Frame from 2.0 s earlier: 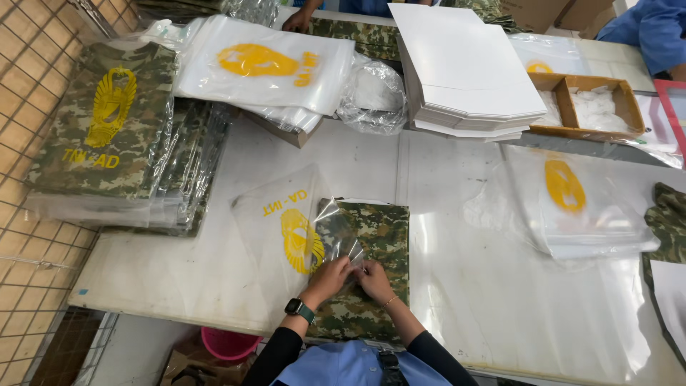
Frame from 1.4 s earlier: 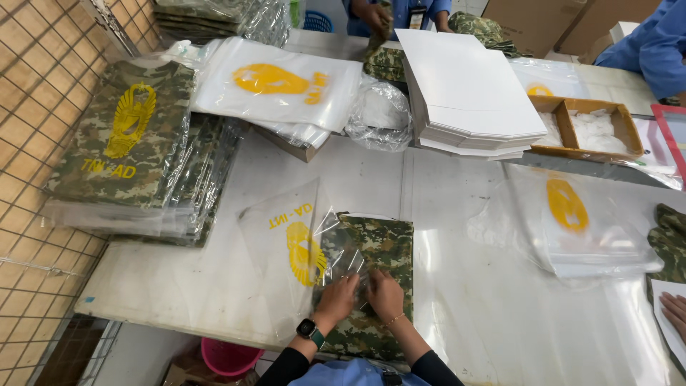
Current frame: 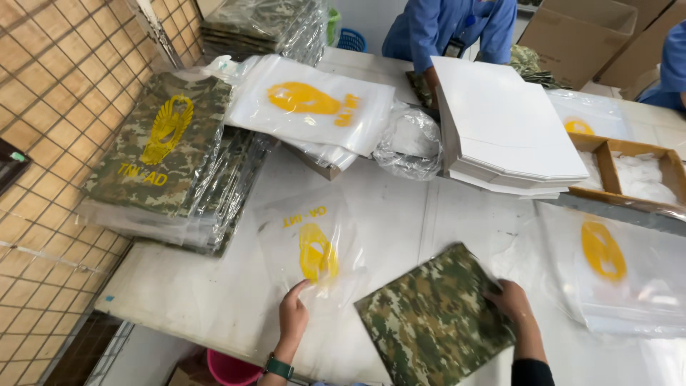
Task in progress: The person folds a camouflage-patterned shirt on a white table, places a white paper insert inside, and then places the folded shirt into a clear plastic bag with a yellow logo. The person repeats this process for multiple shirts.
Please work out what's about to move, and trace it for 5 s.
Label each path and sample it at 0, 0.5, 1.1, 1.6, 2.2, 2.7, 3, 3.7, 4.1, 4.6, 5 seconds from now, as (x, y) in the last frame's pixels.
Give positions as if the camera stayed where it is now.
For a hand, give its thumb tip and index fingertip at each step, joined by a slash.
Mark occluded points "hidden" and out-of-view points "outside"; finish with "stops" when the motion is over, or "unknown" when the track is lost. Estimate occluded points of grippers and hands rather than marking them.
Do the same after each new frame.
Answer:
folded camouflage shirt: (439, 320) (476, 347) (438, 353) (431, 314) (433, 310) (419, 310) (402, 316) (397, 316) (416, 246) (395, 305) (358, 314)
clear plastic bag with yellow logo: (314, 249) (340, 231) (339, 231) (337, 227) (334, 227) (329, 232) (382, 224) (398, 310) (415, 249) (395, 298) (360, 307)
left hand: (297, 310)/(309, 286) (354, 296)/(369, 287) (354, 282)/(363, 268) (350, 303)/(356, 284) (347, 311)/(346, 313) (352, 322)/(354, 325) (350, 271)/(352, 271) outside (359, 265)/(359, 267) (327, 230)/(326, 231) (360, 285)/(363, 265)
right hand: (484, 300)/(493, 298) outside (504, 383)/(508, 374) (488, 374)/(516, 362) (373, 333)/(371, 316) (399, 263)/(400, 257) (442, 271)/(442, 270) outside (495, 304)/(490, 296) (530, 268)/(525, 266) (392, 283)/(397, 267)

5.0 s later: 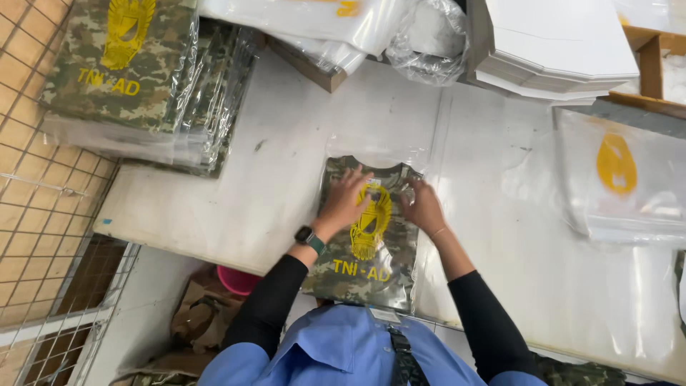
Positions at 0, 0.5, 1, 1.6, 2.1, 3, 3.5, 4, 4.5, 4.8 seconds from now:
folded camouflage shirt: (367, 231) (366, 230) (340, 215) (307, 174) (208, 33) (111, 23) (233, 148) (317, 191) (320, 185) (320, 192)
clear plastic bag with yellow logo: (369, 223) (368, 221) (341, 206) (307, 165) (210, 20) (107, 11) (232, 141) (318, 185) stops
bunch of bagged camouflage shirts: (122, 54) (122, 54) (122, 54) (122, 54) (122, 54) outside (202, 136) (303, 195) (299, 195) (299, 203)
left hand: (370, 202)/(373, 181) (362, 236)/(366, 215) (324, 256)/(326, 233) (239, 229)/(222, 222) (188, 225)/(181, 212) (121, 108)/(86, 100) (161, 218)/(161, 201) (279, 223)/(263, 211) (257, 223)/(266, 218) (264, 228)/(273, 228)
right hand: (402, 200)/(407, 183) (405, 230)/(426, 212) (385, 232)/(395, 220) (351, 198)/(358, 184) (277, 89)/(294, 69) (152, 43)/(162, 3) (270, 154)/(283, 125) (349, 205)/(371, 186) (310, 247)/(294, 233) (297, 270)/(296, 253)

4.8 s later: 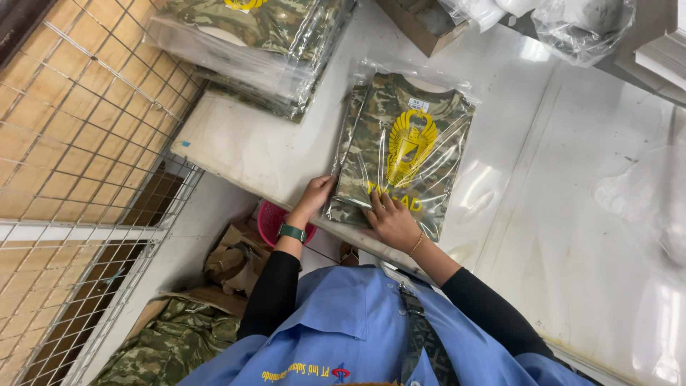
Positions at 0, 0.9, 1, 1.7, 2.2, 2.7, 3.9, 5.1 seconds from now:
folded camouflage shirt: (405, 157) (397, 164) (390, 174) (353, 198) outside outside outside (257, 20)
clear plastic bag with yellow logo: (408, 149) (400, 156) (391, 165) (353, 190) outside outside outside (253, 7)
bunch of bagged camouflage shirts: (398, 160) (391, 167) (387, 177) (345, 200) outside outside outside outside
left hand: (338, 182)/(346, 184) (363, 179)/(339, 169) (355, 191)/(327, 182) (318, 233)/(288, 214) (280, 80)/(258, 64) (295, 82)/(278, 77) (296, 72)/(275, 76) (223, 62)/(197, 34)
right hand: (365, 230)/(367, 213) (427, 190)/(441, 191) (415, 194)/(437, 190) (396, 214)/(400, 198) outside outside outside (392, 44)/(353, 51)

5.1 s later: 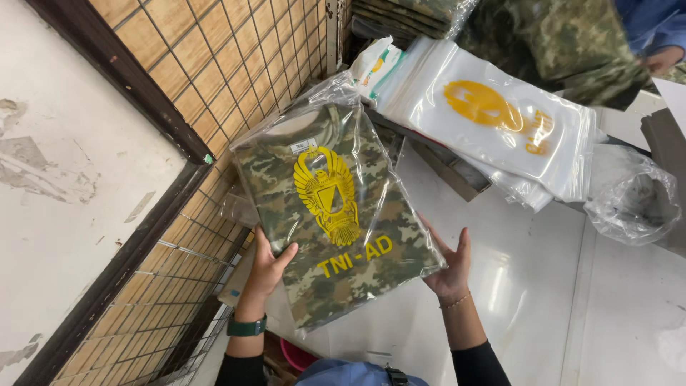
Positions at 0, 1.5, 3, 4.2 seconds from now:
folded camouflage shirt: (332, 209) (321, 130) stops
clear plastic bag with yellow logo: (329, 198) (325, 120) stops
bunch of bagged camouflage shirts: (332, 214) (322, 137) stops
left hand: (300, 250)/(274, 221) (302, 225)/(290, 181) (306, 224)/(322, 175) (312, 232)/(307, 189)
right hand: (462, 236)/(418, 230) (365, 169)/(404, 141) (342, 116)/(348, 100) (355, 139)/(352, 125)

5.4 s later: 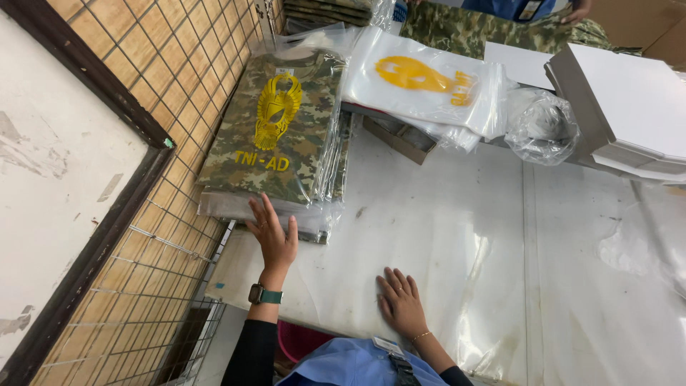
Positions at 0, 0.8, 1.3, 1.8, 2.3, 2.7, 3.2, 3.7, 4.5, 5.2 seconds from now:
folded camouflage shirt: (277, 123) (277, 123) (277, 123) (272, 114) (400, 227) (444, 250) (482, 241) (480, 247) (618, 297) (618, 297)
clear plastic bag with yellow logo: (278, 114) (278, 114) (278, 114) (274, 104) (402, 219) (447, 242) (485, 236) (483, 241) (618, 291) (618, 291)
bunch of bagged camouflage shirts: (280, 129) (280, 129) (280, 129) (275, 120) (398, 232) (436, 253) (470, 245) (469, 250) (608, 300) (608, 300)
left hand: (292, 222)/(263, 202) (297, 213)/(272, 190) (295, 216)/(270, 192) (284, 216)/(268, 191) (281, 257)/(288, 255) (411, 289)/(387, 267) (420, 261)/(409, 254) (421, 260)/(404, 254) (536, 330)/(543, 325) (326, 203)/(329, 179)
right hand: (382, 303)/(380, 283) (382, 304)/(380, 285) (353, 197)/(353, 185) (305, 139)/(314, 130) (431, 252)/(431, 242) (463, 283)/(483, 259) (478, 298)/(458, 283) (464, 314)/(449, 310) (646, 339)/(677, 322) (468, 252)/(462, 240)

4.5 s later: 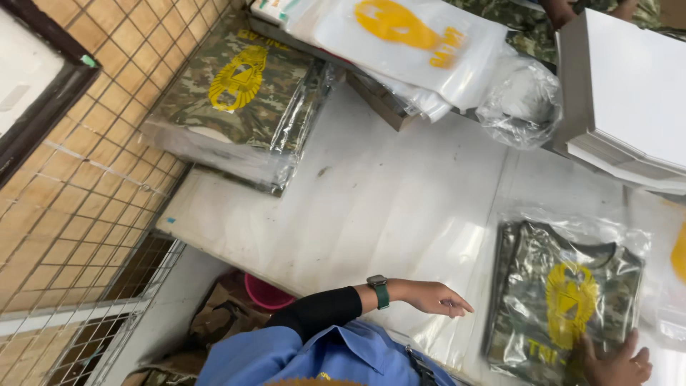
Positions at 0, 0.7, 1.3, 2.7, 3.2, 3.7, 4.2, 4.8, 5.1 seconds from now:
left hand: (460, 314)/(473, 311) (280, 153)/(284, 127) (273, 152)/(277, 133) (267, 140)/(280, 140) (265, 132)/(267, 131) (263, 168)/(273, 138) (265, 144)/(274, 139) (266, 147)/(273, 145) (251, 157)/(274, 147)
right hand: (579, 344)/(617, 334) (420, 228)/(418, 214) (328, 202)/(325, 196) (304, 143)/(314, 135) (293, 132)/(292, 127) (279, 151)/(282, 146) (284, 156)/(289, 146) (276, 169)/(287, 161) (281, 168)/(285, 158)

